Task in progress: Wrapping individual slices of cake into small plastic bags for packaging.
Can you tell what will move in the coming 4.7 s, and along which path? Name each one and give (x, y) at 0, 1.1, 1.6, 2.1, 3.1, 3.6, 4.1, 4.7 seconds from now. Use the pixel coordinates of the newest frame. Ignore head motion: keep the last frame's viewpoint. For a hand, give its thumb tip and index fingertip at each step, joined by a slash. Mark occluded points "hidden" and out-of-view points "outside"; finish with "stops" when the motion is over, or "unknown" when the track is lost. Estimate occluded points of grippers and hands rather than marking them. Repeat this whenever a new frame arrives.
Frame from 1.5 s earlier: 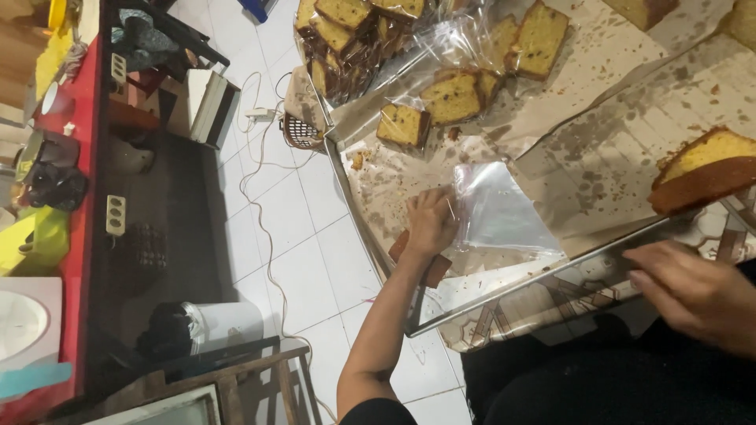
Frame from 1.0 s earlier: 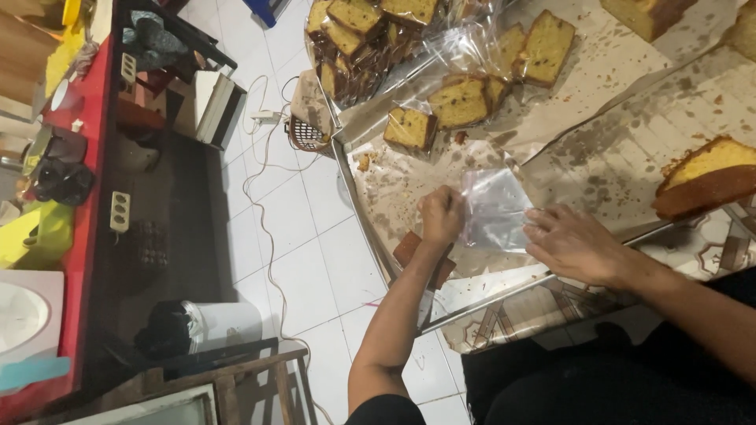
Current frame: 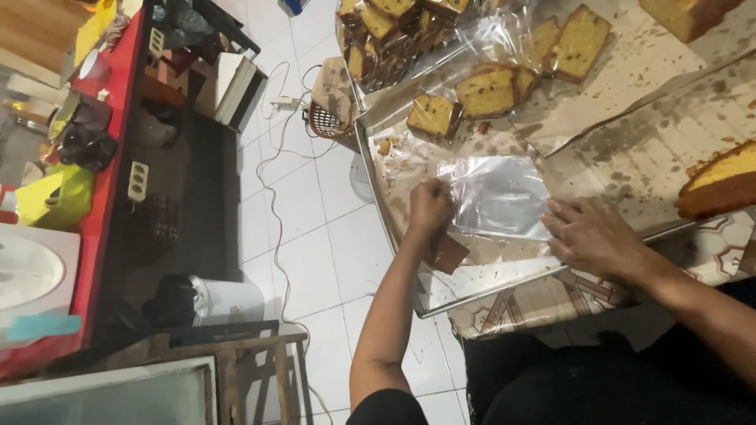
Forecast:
clear plastic bag: (487, 195) (435, 174) (547, 239) (528, 210) (561, 197) (542, 232) (539, 229) (549, 193)
left hand: (440, 188)/(447, 195) (398, 175)/(398, 174) (526, 193)/(507, 205) (482, 167)/(477, 201) (558, 211)/(545, 213) (555, 219)/(556, 217) (538, 197)/(535, 210) (542, 228)/(543, 227)
right hand: (548, 244)/(541, 213) (547, 243)/(543, 214) (546, 237)/(541, 142) (660, 125)/(634, 119) (572, 206)/(557, 171) (579, 255)/(554, 237) (555, 263)/(547, 260) (594, 166)/(569, 176)

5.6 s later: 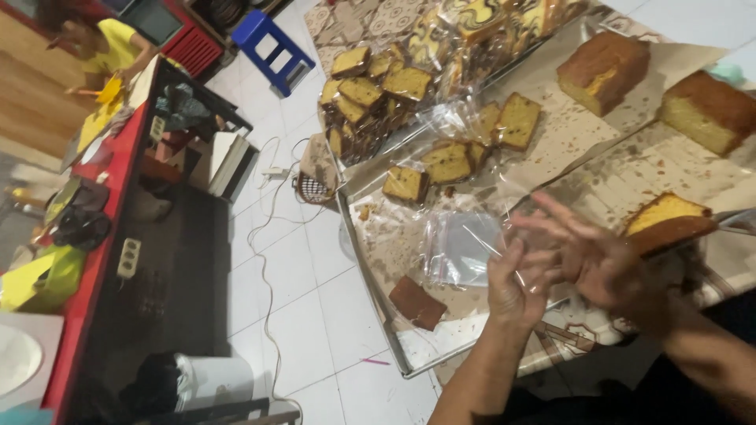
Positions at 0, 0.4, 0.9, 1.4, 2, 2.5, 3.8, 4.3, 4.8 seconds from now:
clear plastic bag: (520, 236) (518, 246) (496, 244) (496, 245) (497, 251) (491, 253) (476, 189) (476, 190) (489, 191)
yellow cake slice: (695, 124) (695, 124) (685, 107) (683, 116) (671, 120) (671, 125) (588, 227) (585, 216) (582, 201)
left hand: (524, 241)/(529, 215) (498, 223)/(496, 222) (473, 221)/(471, 218) (477, 222)/(474, 220) (477, 225)/(472, 222) (465, 225)/(463, 225) (469, 204)/(479, 195) (506, 225)/(503, 192) (522, 250)/(510, 195)
right hand: (576, 223)/(534, 196) (574, 271)/(547, 247) (693, 137)/(706, 110) (676, 154)/(700, 117) (670, 147)/(686, 111) (681, 154)/(674, 124) (597, 237)/(592, 194) (588, 221)/(580, 181) (586, 201)/(589, 159)

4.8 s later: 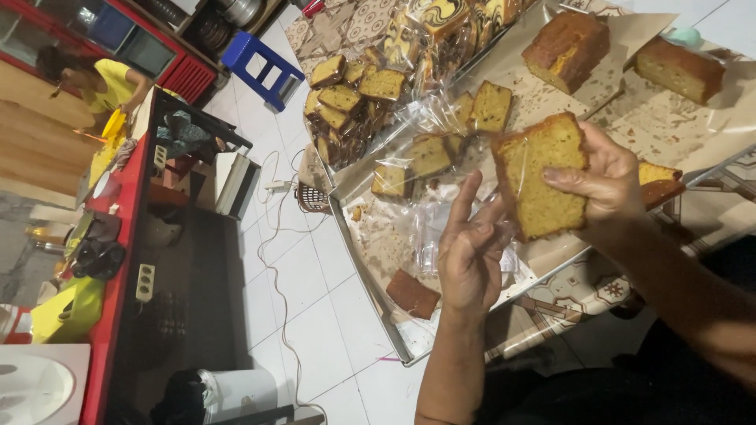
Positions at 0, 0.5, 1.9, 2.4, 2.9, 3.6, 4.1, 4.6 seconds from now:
clear plastic bag: (455, 177) (456, 182) (460, 172) (459, 174) (460, 176) (459, 184) (462, 190) (473, 182)
yellow cake slice: (541, 176) (529, 189) (532, 186) (530, 186) (527, 190) (527, 192) (526, 194) (532, 188)
left hand: (490, 229)/(477, 178) (468, 233)/(482, 226) (505, 239)/(492, 224) (511, 237)/(497, 231) (520, 242)/(499, 244) (501, 224)/(479, 218) (492, 219)/(477, 213) (485, 235)/(489, 230)
right hand: (544, 175)/(545, 135) (538, 176)/(523, 154) (541, 171)/(540, 156) (535, 178)/(537, 159) (533, 179)/(539, 154) (530, 183)/(536, 165) (527, 186)/(537, 160) (534, 177)/(550, 149)

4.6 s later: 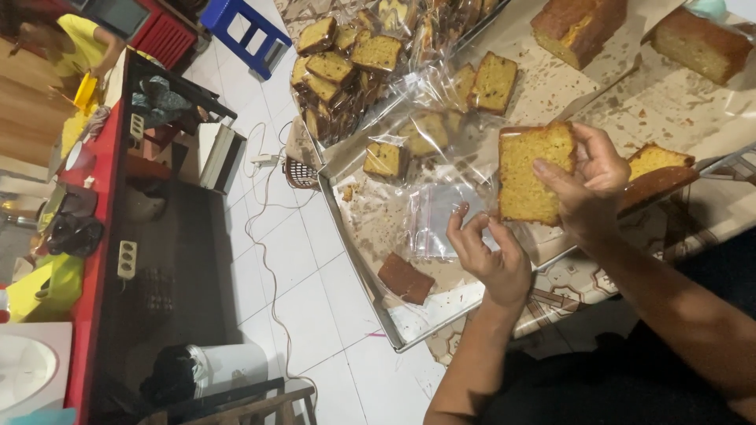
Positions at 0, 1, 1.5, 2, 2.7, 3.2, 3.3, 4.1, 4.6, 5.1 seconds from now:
clear plastic bag: (472, 165) (510, 210) (494, 251) (530, 254) (552, 292) (550, 247) (542, 241) (523, 231) (517, 239) (519, 240)
yellow cake slice: (535, 174) (511, 185) (512, 222) (524, 232) (545, 273) (551, 247) (544, 241) (523, 235) (515, 245) (517, 244)
left hand: (484, 223)/(488, 218) (522, 245)/(525, 248) (435, 229)/(524, 203) (457, 237)/(540, 209) (492, 239)/(564, 233) (495, 230)/(532, 208) (487, 222)/(520, 213) (468, 209)/(496, 208) (487, 210)/(510, 214) (473, 218)/(499, 217)
right hand: (538, 161)/(557, 131) (523, 167)/(522, 135) (505, 207)/(481, 172) (536, 239)/(508, 199) (560, 286)/(523, 233) (579, 255)/(569, 208) (570, 247)/(562, 204) (525, 205)/(519, 206) (507, 214)/(502, 221) (541, 208)/(547, 216)

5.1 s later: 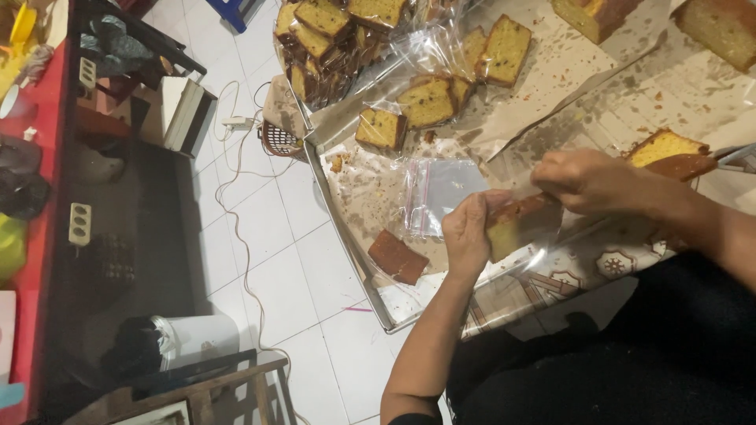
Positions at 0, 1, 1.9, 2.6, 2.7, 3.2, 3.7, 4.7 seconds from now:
clear plastic bag: (522, 222) (513, 226) (408, 204) (490, 196) (477, 200) (336, 152) (350, 134) (355, 145)
yellow cake slice: (520, 226) (512, 240) (432, 207) (503, 199) (487, 206) (339, 155) (350, 134) (355, 145)
clear plastic bag: hidden hidden hidden hidden hidden (461, 199) (461, 199) (507, 208)
left hand: (480, 196)/(506, 196) (458, 205)/(496, 216) (306, 174)/(340, 166) (438, 181)/(463, 184) (435, 186)/(449, 190) (309, 155)/(322, 149) (387, 140)/(364, 135) (508, 174)/(512, 174)
right hand: (544, 189)/(550, 197) (559, 226)/(561, 184) unknown

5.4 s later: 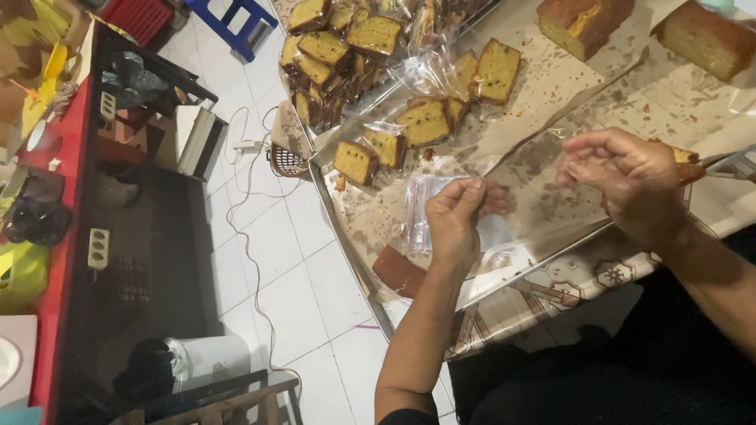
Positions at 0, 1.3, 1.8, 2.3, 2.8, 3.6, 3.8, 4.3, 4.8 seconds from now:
clear plastic bag: (526, 189) (541, 222) (558, 220) (578, 218) (555, 212) (568, 225) (571, 223) (545, 221) (520, 198)
yellow cake slice: (697, 47) (697, 47) (697, 47) (697, 47) (697, 47) (697, 47) (677, 42) (658, 52) (674, 75)
left hand: (485, 181)/(494, 183) (527, 218)/(528, 213) (544, 223)/(540, 206) (565, 218)/(542, 226) (530, 204)/(519, 175) (533, 218)/(548, 216) (523, 218)/(537, 222) (501, 218)/(511, 223) (488, 215)/(504, 180)
right hand: (574, 163)/(563, 156) (570, 204)/(545, 198) (568, 190)/(553, 185) (601, 233)/(588, 194) (575, 234)/(562, 230) (629, 151)/(641, 145) (694, 53)/(727, 29) (661, 80)/(687, 67) (666, 80)/(690, 64)

